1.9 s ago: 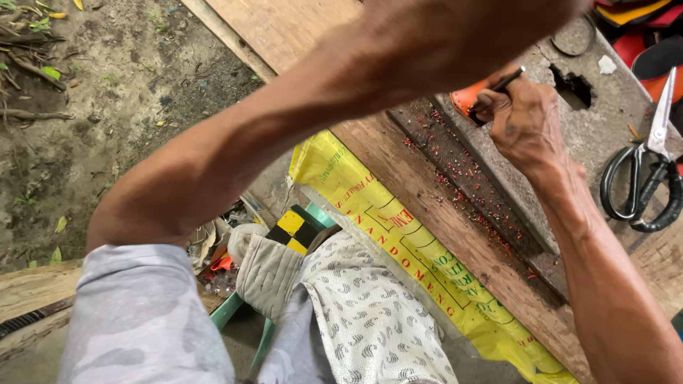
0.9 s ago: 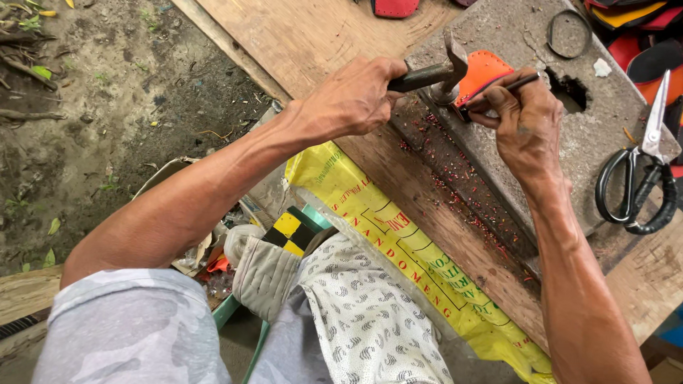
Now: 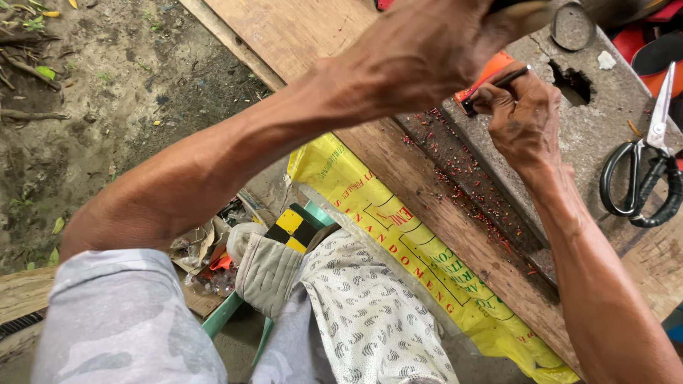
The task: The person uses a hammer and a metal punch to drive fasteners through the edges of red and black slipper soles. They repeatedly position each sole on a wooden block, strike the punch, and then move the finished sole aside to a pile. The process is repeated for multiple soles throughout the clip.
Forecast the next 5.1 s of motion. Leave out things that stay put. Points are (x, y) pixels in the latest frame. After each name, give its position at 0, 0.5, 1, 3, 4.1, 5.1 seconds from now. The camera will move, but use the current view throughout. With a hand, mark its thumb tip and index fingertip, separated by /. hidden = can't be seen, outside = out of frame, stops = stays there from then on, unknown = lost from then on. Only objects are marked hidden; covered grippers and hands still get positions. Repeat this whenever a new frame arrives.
claw hammer: (523, 11) (527, 42) (527, 34) (525, 12) (449, 126) (448, 145)
orange and black leather sole: (486, 75) hidden hidden (485, 77) (640, 74) (612, 105)
left hand: (545, 23)/(529, 11) (530, 54)/(521, 39) (493, 53)/(477, 44) (534, 33)/outside (465, 138)/(469, 114) outside/(628, 31)
right hand: (491, 79)/(487, 89) (495, 80)/(491, 95) (487, 81)/(485, 91) (490, 82)/(487, 94) outside (649, 132)/(657, 108)

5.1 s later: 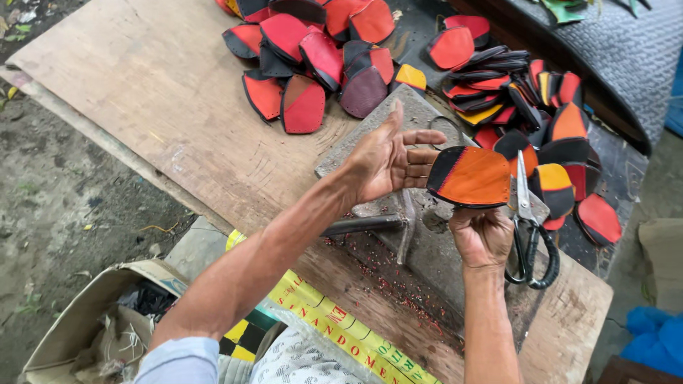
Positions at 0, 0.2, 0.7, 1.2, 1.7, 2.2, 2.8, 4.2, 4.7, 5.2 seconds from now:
claw hammer: (368, 224) (368, 224) (368, 224) (368, 224) (368, 224) (368, 224) (368, 224) (367, 189) (390, 138) (372, 127)
thin metal punch: hidden hidden (509, 178) (529, 145) (526, 147) (528, 156) (557, 142) hidden (460, 173) (452, 167)
orange and black leather sole: (470, 177) (459, 178) (332, 55) (322, 84) stops
red and black leather sole: (470, 27) (470, 27) (470, 27) (470, 27) (484, 17) outside (486, 111) (459, 187) (436, 201) (429, 187)
coral red leather sole: (451, 48) (451, 48) (451, 48) (451, 48) (451, 48) (452, 21) (503, 135) (492, 124) stops
left hand: (395, 101)/(441, 139) (431, 142)/(439, 147) (348, 90)/(336, 45) (422, 60)/(423, 44) (480, 26)/outside outside (484, 92)/(488, 94) (376, 200)/(368, 179) (415, 171)/(410, 151) (376, 147)/(370, 138)
right hand: (494, 195)/(492, 178) (481, 190)/(478, 170) (517, 163)/(506, 159) (517, 139)/(517, 135) (514, 139)/(515, 135) (515, 149)/(515, 144) (543, 137)/(533, 136) (487, 172)/(484, 171) (450, 178)/(448, 180) (438, 172)/(436, 168)

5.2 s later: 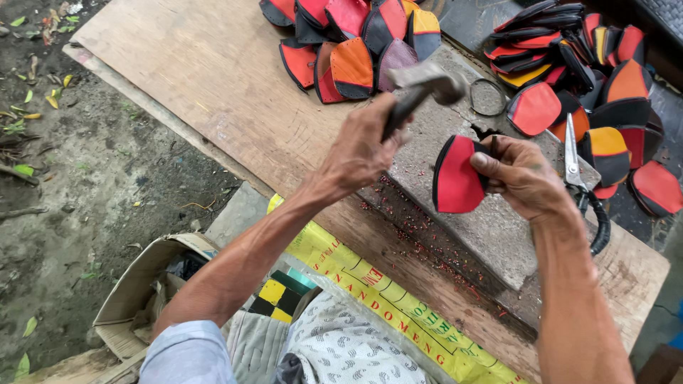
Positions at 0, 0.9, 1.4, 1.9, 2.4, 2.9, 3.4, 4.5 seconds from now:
claw hammer: (403, 110) (398, 112) (399, 125) (409, 129) (405, 130) (411, 117) (418, 115) (392, 125)
thin metal punch: (489, 157) (476, 147) (566, 179) (591, 141) (565, 125) (546, 142) (464, 153) (432, 151)
red and black leather sole: (460, 175) (437, 157) (432, 158) (444, 163) (441, 160) (434, 156) (428, 148) (422, 145)
coral red leather sole: (535, 109) (535, 109) (535, 109) (525, 89) (512, 89) stops
left hand: (407, 134)/(402, 123) (409, 149)/(390, 133) (410, 168)/(392, 143) (419, 173)/(403, 147) (420, 173)/(401, 150) (413, 163)/(398, 140) (411, 154)/(400, 132) (398, 152)/(387, 139)
right hand: (473, 162)/(471, 157) (447, 150)/(454, 155) (596, 138)/(563, 152) (644, 110)/(600, 115) (568, 116)/(569, 118) (552, 132)/(545, 137) (459, 151)/(460, 149) (426, 144)/(424, 151)

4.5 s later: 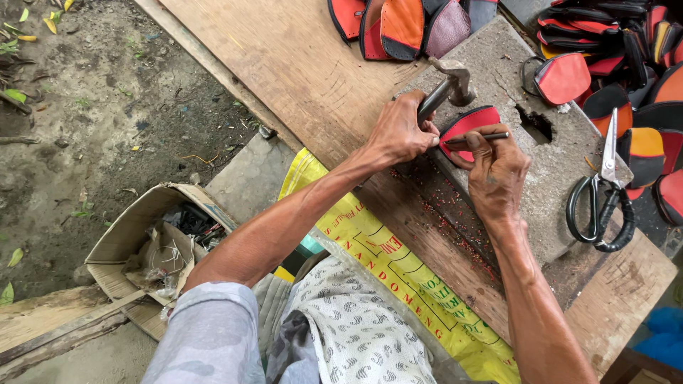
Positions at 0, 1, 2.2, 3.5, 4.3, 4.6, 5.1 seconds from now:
claw hammer: (431, 103) (448, 82) hidden (491, 72) (498, 106) (482, 83) (569, 53)
thin metal punch: (477, 139) (472, 136) (460, 126) (474, 135) (476, 138) (476, 141) hidden
red and black leather sole: (470, 130) (473, 129) (468, 125) (465, 133) (455, 157) (460, 138) hidden
left hand: (437, 134)/(426, 119) (454, 99)/(434, 98) (489, 94)/(481, 68) (487, 102)/(458, 97) (469, 125)/(456, 114) (485, 110)/(458, 103) (540, 100)/(517, 79)
right hand: (473, 130)/(468, 137) (460, 129)/(458, 136) (451, 124)/(450, 133) (463, 135)/(459, 145) (467, 136)/(464, 139) (471, 136)/(468, 144) (473, 140)/(468, 142)

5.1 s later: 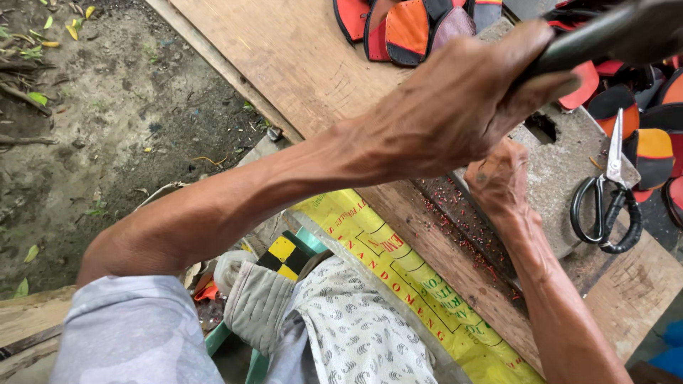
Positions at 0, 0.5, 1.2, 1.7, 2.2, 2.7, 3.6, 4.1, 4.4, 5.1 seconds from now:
claw hammer: (571, 48) (537, 67) (502, 87) (521, 109) (497, 110) (453, 84) (459, 52) (539, 61) (527, 65) (495, 78)
left hand: (543, 94)/(520, 75) (569, 66)/(578, 17) (496, 114)/(459, 101) (517, 127)/(489, 110) (469, 123)/(454, 123) (449, 127)/(437, 97) (476, 82)/(445, 61) (528, 83)/(510, 67) (550, 54)/(581, 5) (489, 101)/(462, 90)
right hand: (478, 142)/(474, 143) (477, 147)/(474, 162) (480, 137)/(479, 142) (484, 150)/(477, 156) (475, 141)/(476, 143) (502, 133)/(490, 144) (469, 129)/(464, 136) (469, 130)/(465, 140) (469, 140)/(464, 138) (474, 133)/(472, 139)

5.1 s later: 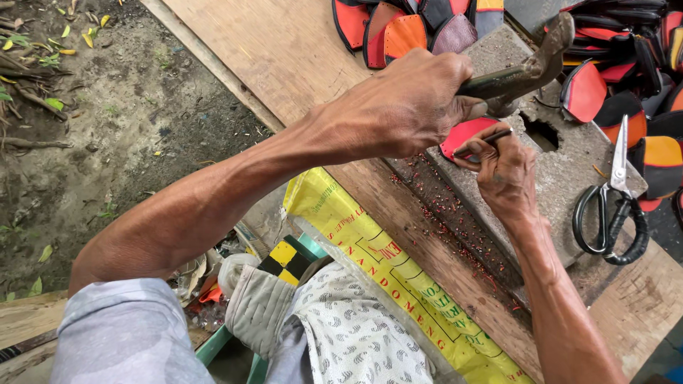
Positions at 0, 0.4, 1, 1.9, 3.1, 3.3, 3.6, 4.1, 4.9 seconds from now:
claw hammer: (493, 84) (536, 86) (599, 5) (469, 96) (485, 98) (493, 79) (500, 92) (475, 97) (476, 97)
thin metal punch: (482, 141) hidden hidden (548, 140) (519, 141) (520, 136) (511, 141) (503, 132) (500, 139)
red and black leather sole: (467, 138) (465, 146) (461, 157) (478, 144) (482, 152) (482, 149) (475, 156) (469, 147) (469, 144)
left hand: (487, 108)/(460, 96) (523, 115)/(495, 103) (583, 48)/(582, 27) (448, 139)/(443, 111) (471, 132)/(472, 101) (476, 116)/(475, 90) (467, 126)/(474, 94) (449, 139)/(451, 112) (445, 145)/(454, 116)
right hand: (475, 137)/(473, 142) (481, 141)/(486, 159) (473, 146)/(469, 151) (542, 133)/(535, 144) (525, 127)/(508, 134) (525, 129)/(509, 137) (515, 131)/(501, 139) (504, 123)/(493, 132) (504, 131)/(500, 135)

